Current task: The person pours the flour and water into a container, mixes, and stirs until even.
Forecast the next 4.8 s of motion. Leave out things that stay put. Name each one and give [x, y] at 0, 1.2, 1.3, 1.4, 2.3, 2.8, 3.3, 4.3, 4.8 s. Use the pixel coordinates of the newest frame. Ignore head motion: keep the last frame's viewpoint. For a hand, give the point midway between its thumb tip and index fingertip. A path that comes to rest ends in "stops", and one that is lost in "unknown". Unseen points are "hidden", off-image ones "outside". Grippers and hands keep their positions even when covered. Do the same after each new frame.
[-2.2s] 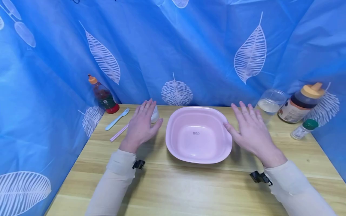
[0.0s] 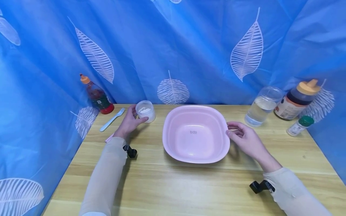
small clear plastic cup of flour: [145, 112] [145, 111] [145, 110] [145, 110] [149, 113] [157, 115] [167, 117] [177, 119] [179, 120]
left hand: [140, 111] [142, 109] [142, 108] [142, 108] [147, 111] [157, 116] [167, 118] [179, 121] [181, 123]

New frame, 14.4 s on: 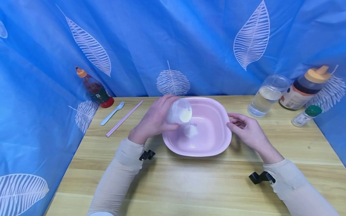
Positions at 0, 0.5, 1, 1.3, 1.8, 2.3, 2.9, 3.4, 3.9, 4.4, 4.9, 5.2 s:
small clear plastic cup of flour: [180, 112] [177, 111] [177, 111] [175, 111] [171, 110] [160, 106] [144, 104] [142, 105] [144, 107] stops
left hand: [180, 112] [177, 111] [176, 109] [174, 107] [168, 107] [157, 103] [141, 101] [138, 103] [141, 104] [142, 105] [138, 107] [131, 110]

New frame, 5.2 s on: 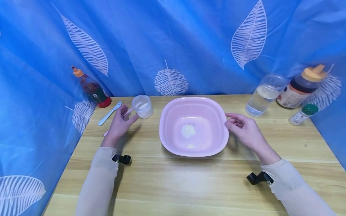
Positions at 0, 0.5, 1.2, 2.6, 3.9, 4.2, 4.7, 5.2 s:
left hand: [129, 110] [129, 116] [148, 121] [158, 119] [162, 118] stops
right hand: [227, 118] [235, 115] [247, 110] [275, 107] [278, 96] [276, 93] [270, 91] [268, 89]

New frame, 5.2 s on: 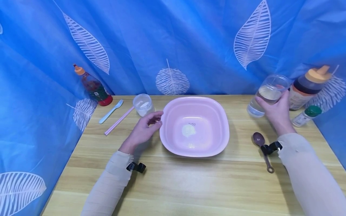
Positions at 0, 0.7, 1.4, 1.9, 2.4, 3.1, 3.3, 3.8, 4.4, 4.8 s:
tall clear glass of water: [268, 96] [268, 99] [267, 104] [263, 109] [254, 114] [244, 118] [242, 118] [240, 119] stops
right hand: [270, 90] [268, 93] [267, 98] [260, 105] [251, 113] [244, 117] [242, 118] [240, 120] stops

